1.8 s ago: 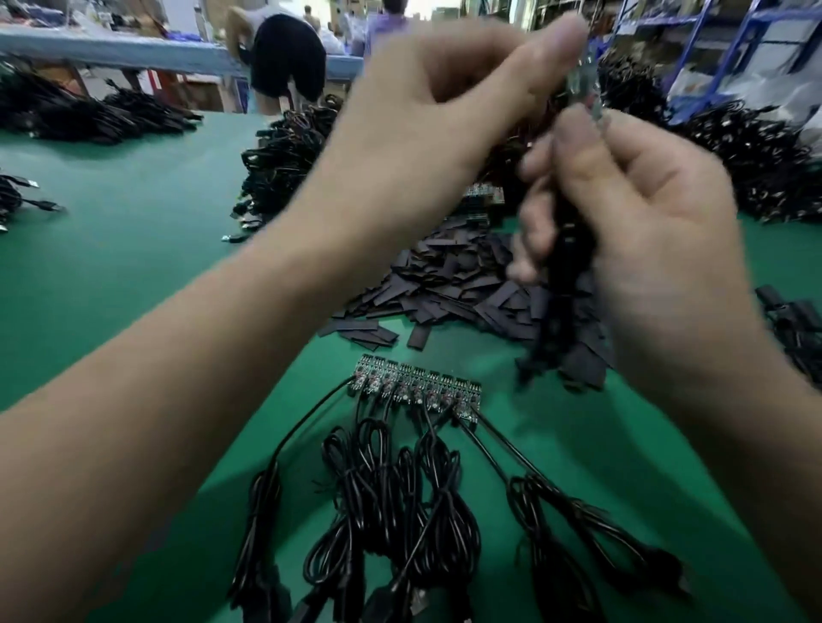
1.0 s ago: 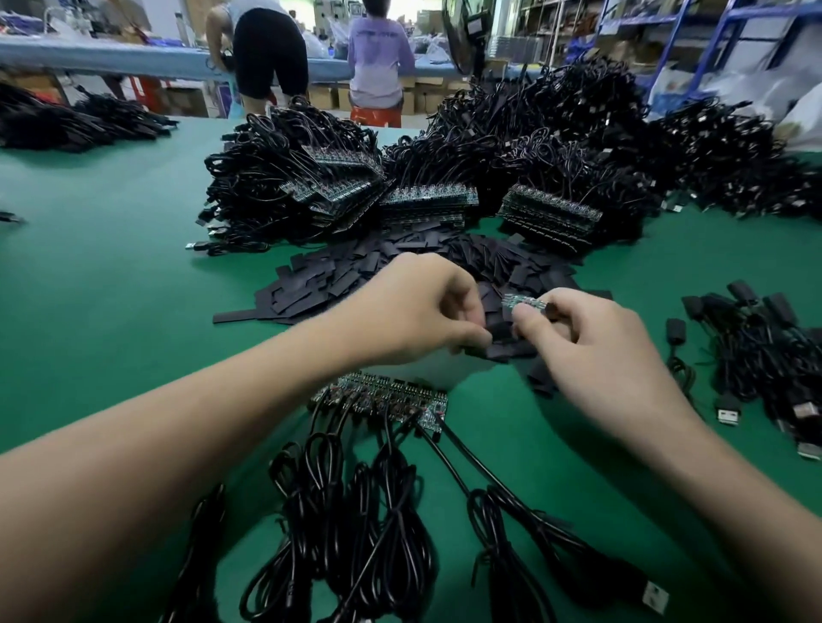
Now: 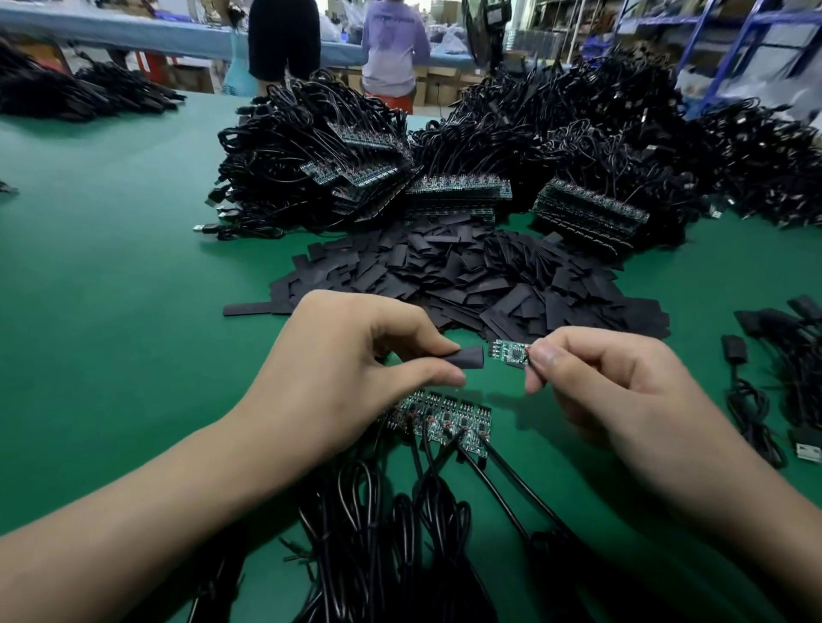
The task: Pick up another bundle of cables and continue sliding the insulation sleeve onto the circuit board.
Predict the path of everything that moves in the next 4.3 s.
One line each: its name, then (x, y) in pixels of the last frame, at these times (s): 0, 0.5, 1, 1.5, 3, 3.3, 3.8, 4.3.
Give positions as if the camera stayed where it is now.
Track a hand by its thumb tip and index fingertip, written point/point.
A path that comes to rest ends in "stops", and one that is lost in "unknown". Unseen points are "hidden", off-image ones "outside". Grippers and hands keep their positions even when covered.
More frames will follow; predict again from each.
black USB cable with small circuit board: (512, 353) (512, 357) (502, 367) (503, 368) (501, 389) (508, 378) (508, 385) (513, 387)
black insulation sleeve: (464, 358) (468, 353) (464, 361) (457, 361) (465, 383) (463, 369) (467, 381) (472, 382)
left hand: (472, 376)/(462, 355) (472, 373)/(463, 358) (470, 378)/(457, 360) (463, 379)/(467, 345) (482, 397)/(490, 365) (479, 385)/(481, 355) (483, 394)/(491, 363) (489, 394)/(498, 359)
right hand: (542, 353)/(531, 403) (548, 356)/(525, 404) (529, 369)/(513, 415) (530, 370)/(506, 413) (504, 379)/(483, 424) (510, 382)/(508, 409) (508, 386)/(499, 413) (519, 391)/(504, 421)

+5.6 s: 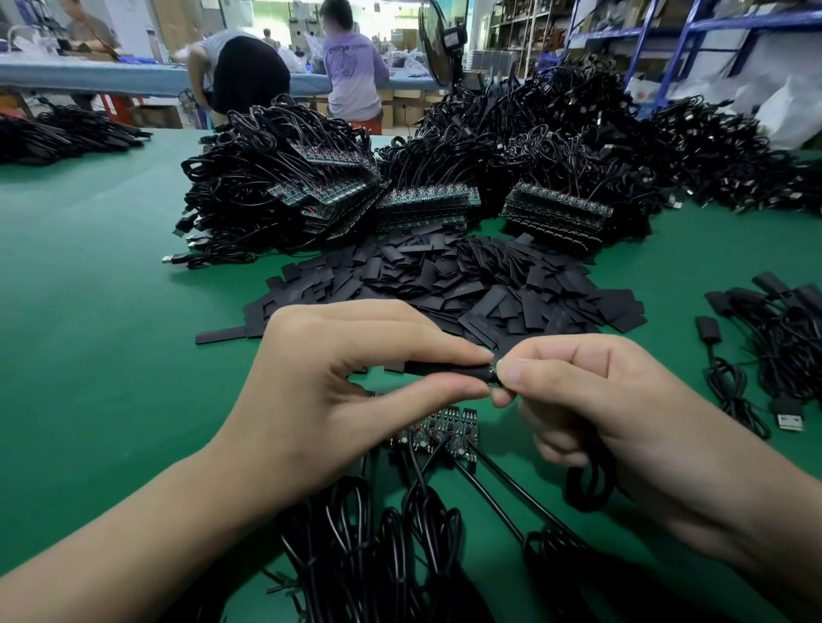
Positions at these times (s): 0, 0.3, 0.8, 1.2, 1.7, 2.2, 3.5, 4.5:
black USB cable with small circuit board: (588, 475) (589, 485) (579, 480) (553, 389) (533, 404) (531, 406) (529, 408) hidden
black insulation sleeve: hidden hidden (441, 350) (446, 336) (444, 334) (451, 340) (449, 341) hidden
right hand: (505, 380)/(491, 421) (502, 385)/(498, 421) (496, 361)/(473, 397) (480, 368)/(476, 391) (473, 390)/(453, 373) (467, 393)/(468, 398) (464, 397)/(459, 380) (490, 369)/(492, 382)

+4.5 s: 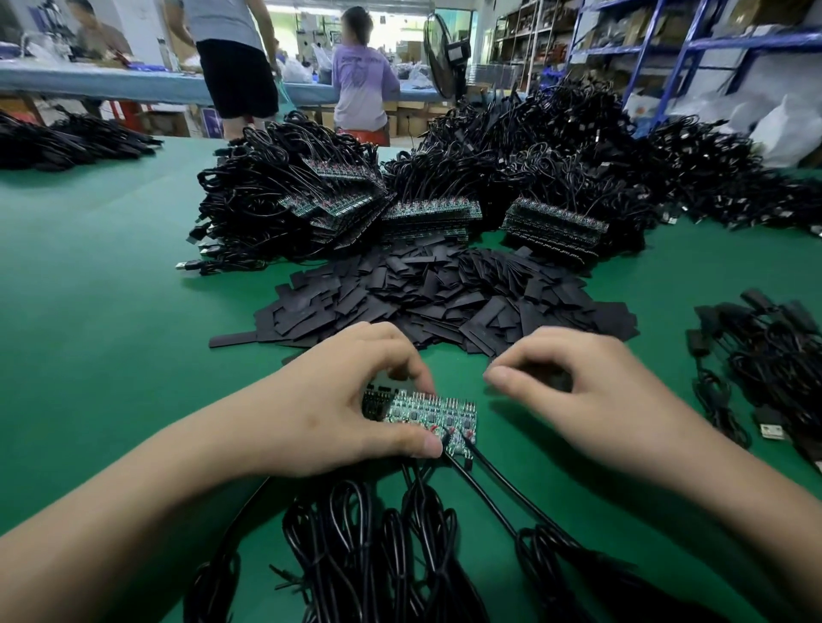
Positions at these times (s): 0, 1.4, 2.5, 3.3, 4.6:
circuit board strip with bundled cables: (379, 514) (360, 506) (367, 520) stops
black USB cable with small circuit board: (572, 546) (598, 485) (619, 513) (611, 506) (628, 508)
black insulation sleeve: hidden hidden (493, 385) (435, 365) (444, 398)
left hand: (448, 447)/(435, 399) (409, 347)/(390, 362) (490, 356)/(481, 366) (455, 383)/(452, 351) (457, 418)/(466, 387)
right hand: (489, 376)/(490, 388) (510, 341)/(520, 377) (492, 350)/(504, 401) (499, 374)/(497, 391) (487, 410)/(484, 436)

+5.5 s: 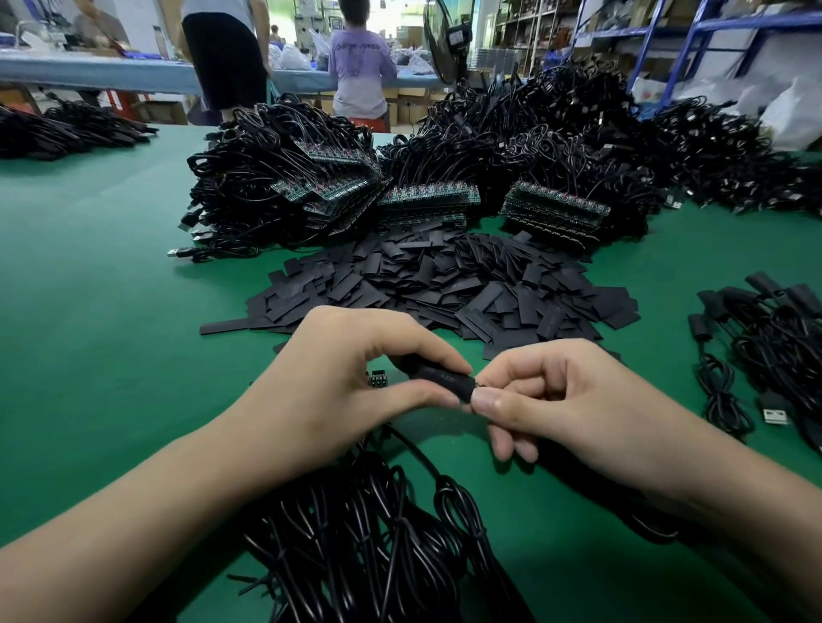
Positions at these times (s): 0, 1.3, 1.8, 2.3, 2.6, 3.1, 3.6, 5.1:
black USB cable with small circuit board: (610, 495) (611, 475) (612, 477) (595, 463) (593, 471) (610, 474) (634, 488) (627, 489)
black insulation sleeve: (439, 376) (201, 286) (199, 285) stops
black insulation sleeve: (224, 326) (224, 326) (248, 321) (448, 326) (488, 345) (447, 338) (452, 349) (457, 366)
left hand: (461, 397)/(467, 369) (218, 272)/(205, 268) (245, 328)/(248, 322) (439, 319)/(447, 331) (469, 349)/(472, 346) (455, 359)/(453, 331) (454, 364)/(461, 341) (465, 378)/(471, 356)
right hand: (467, 397)/(471, 420) (485, 371)/(495, 393) (484, 370)/(491, 392) (495, 341)/(480, 368) (485, 355)/(478, 384) (508, 325)/(507, 385) (502, 364)/(529, 420) (487, 382)/(499, 421)

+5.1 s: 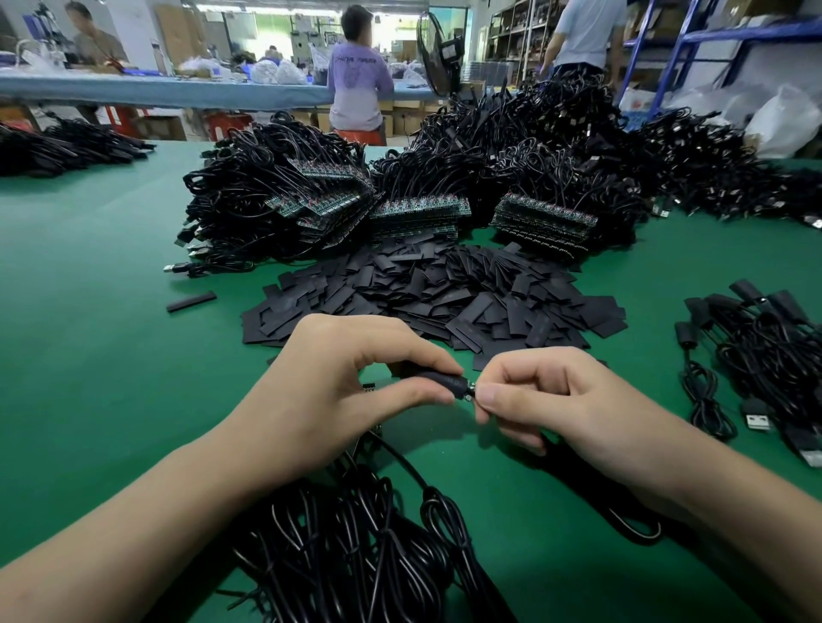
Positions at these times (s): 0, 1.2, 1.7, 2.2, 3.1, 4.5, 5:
circuit board strip with bundled cables: (344, 514) (344, 514) (344, 514) (344, 514) (344, 514) (352, 496) (331, 503)
black USB cable with small circuit board: (606, 495) (575, 498) (569, 504) (573, 496) (715, 410) (702, 394) (702, 394)
black insulation sleeve: (434, 379) (432, 359) (435, 353) (443, 346) (658, 295) (664, 326) (664, 326)
black USB cable with small circuit board: hidden hidden hidden hidden hidden (419, 520) (419, 504)
left hand: (451, 388)/(457, 367) (448, 378)/(450, 336) (459, 382)/(452, 314) (451, 357)/(438, 297) (401, 356)/(392, 366) (426, 371)/(425, 390) (416, 372)/(410, 387)
right hand: (472, 392)/(484, 430) (468, 387)/(458, 401) (459, 390)/(445, 388) (472, 377)/(462, 381) (661, 310)/(675, 313) (423, 358)/(447, 405) (478, 319)/(462, 376)

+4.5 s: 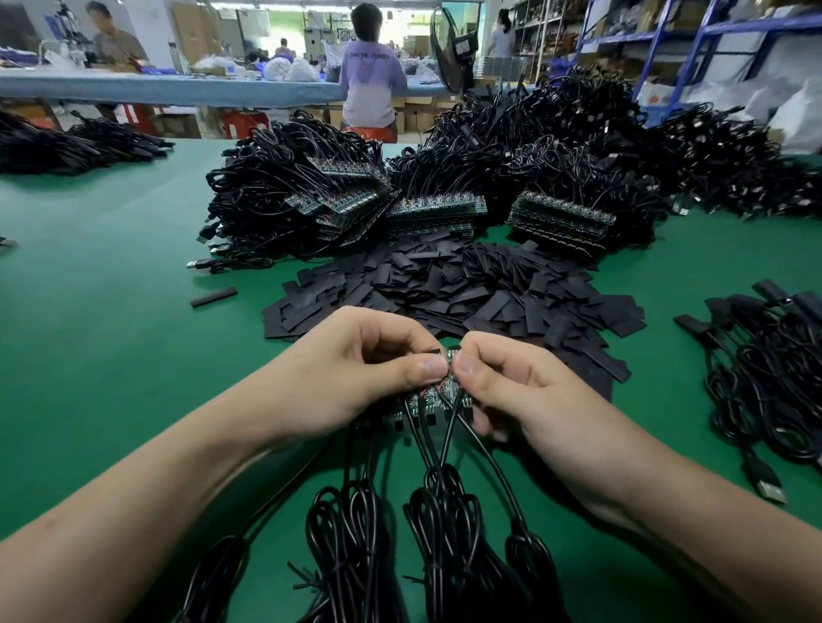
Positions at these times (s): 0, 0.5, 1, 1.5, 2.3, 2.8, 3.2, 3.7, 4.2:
circuit board strip with bundled cables: (379, 488) (355, 495) (363, 491) (354, 491) (361, 492) (338, 488) (359, 496) stops
black USB cable with small circuit board: (443, 514) (449, 496) (413, 525) (456, 446) (479, 425) (665, 460) (494, 390) (483, 370) (507, 362)
left hand: (449, 368)/(448, 386) (438, 369)/(431, 383) (447, 338)/(432, 359) (423, 344)/(437, 341) (430, 359)/(440, 367) (392, 370)/(367, 420) (425, 345)/(430, 338) (423, 374)/(423, 362) (440, 345)/(447, 327)
right hand: (446, 355)/(471, 402) (509, 318)/(489, 373) (437, 380)/(448, 415) (555, 280)/(547, 323) (516, 322)/(511, 357) (580, 242)/(597, 314) (483, 363)/(519, 410) (489, 358)/(503, 387) (478, 367)/(471, 377)

